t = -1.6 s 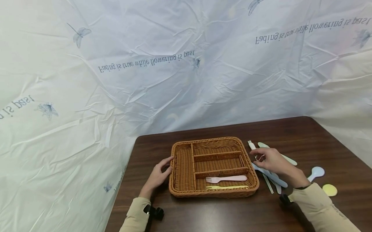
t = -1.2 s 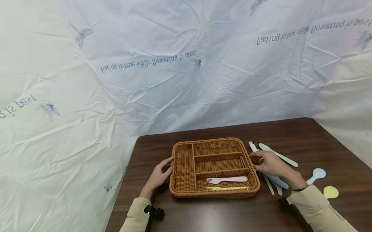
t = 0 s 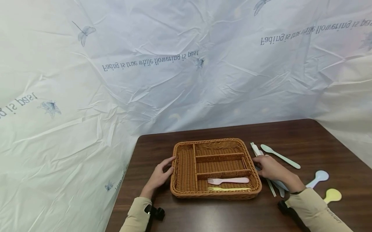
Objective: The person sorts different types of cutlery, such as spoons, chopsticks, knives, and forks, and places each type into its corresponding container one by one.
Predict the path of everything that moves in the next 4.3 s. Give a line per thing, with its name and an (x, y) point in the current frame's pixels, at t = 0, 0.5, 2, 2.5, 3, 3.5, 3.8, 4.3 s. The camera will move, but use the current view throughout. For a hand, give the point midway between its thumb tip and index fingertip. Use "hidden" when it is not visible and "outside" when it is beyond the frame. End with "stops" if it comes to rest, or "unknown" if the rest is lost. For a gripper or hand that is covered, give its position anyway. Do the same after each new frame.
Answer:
light blue plastic fork: (276, 182) (275, 182) (260, 161) (260, 157) (256, 156) (253, 155) (250, 155) (245, 157)
right hand: (253, 168) (252, 167) (259, 160) (259, 157) (254, 155) (249, 155) (246, 155) (240, 157)

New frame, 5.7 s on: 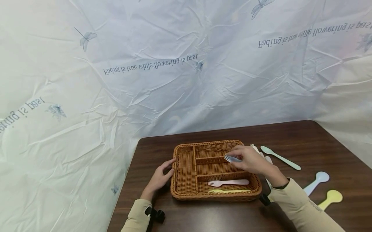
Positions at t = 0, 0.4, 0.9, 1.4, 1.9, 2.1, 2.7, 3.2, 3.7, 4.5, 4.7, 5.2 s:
light blue plastic fork: (235, 160) (231, 162) (229, 163) (226, 166) (223, 169) (222, 170) (222, 171) (230, 188) stops
right hand: (229, 161) (226, 163) (224, 164) (221, 168) (219, 171) (218, 172) (217, 174) (220, 170) (223, 166) (236, 154) (240, 151) (250, 144)

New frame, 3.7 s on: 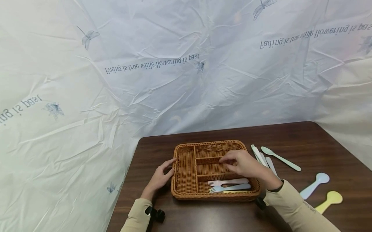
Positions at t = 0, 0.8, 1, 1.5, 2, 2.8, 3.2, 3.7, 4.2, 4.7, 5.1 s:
pale green plastic spoon: (281, 159) (281, 159) (281, 159) (281, 159) (281, 159) (281, 159) (281, 159) (263, 146) stops
right hand: (224, 166) (237, 154) (241, 151) (251, 145) (257, 141) (264, 143) (265, 145) (265, 148) (265, 151) (268, 152) (269, 152)

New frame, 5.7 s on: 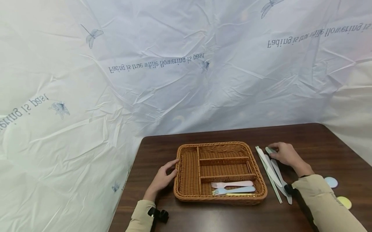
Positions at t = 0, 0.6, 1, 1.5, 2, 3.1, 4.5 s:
pale green plastic spoon: (271, 151) (268, 148) (260, 145) (253, 144) (247, 145) (231, 152) (223, 159)
right hand: (272, 152) (268, 148) (260, 146) (252, 144) (244, 146) (229, 153) (219, 161)

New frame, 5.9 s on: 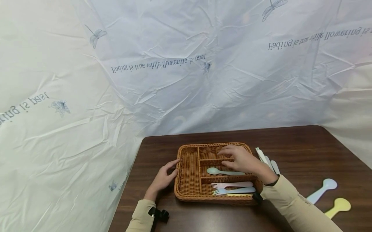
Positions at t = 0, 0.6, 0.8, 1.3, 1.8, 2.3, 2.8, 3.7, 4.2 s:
right hand: (221, 160) (225, 156) (227, 155) (232, 153) (239, 150) (246, 148) (253, 149) (272, 150) (287, 151)

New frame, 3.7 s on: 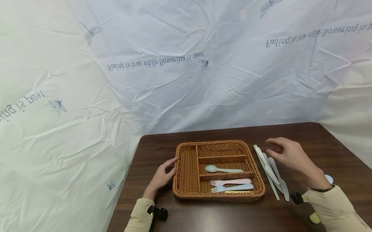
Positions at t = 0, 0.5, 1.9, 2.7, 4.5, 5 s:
light blue plastic soup spoon: (329, 179) (329, 179) (329, 179) (329, 179) (315, 187) hidden
right hand: (269, 148) (284, 149) (311, 160) (322, 170) (325, 184) unknown

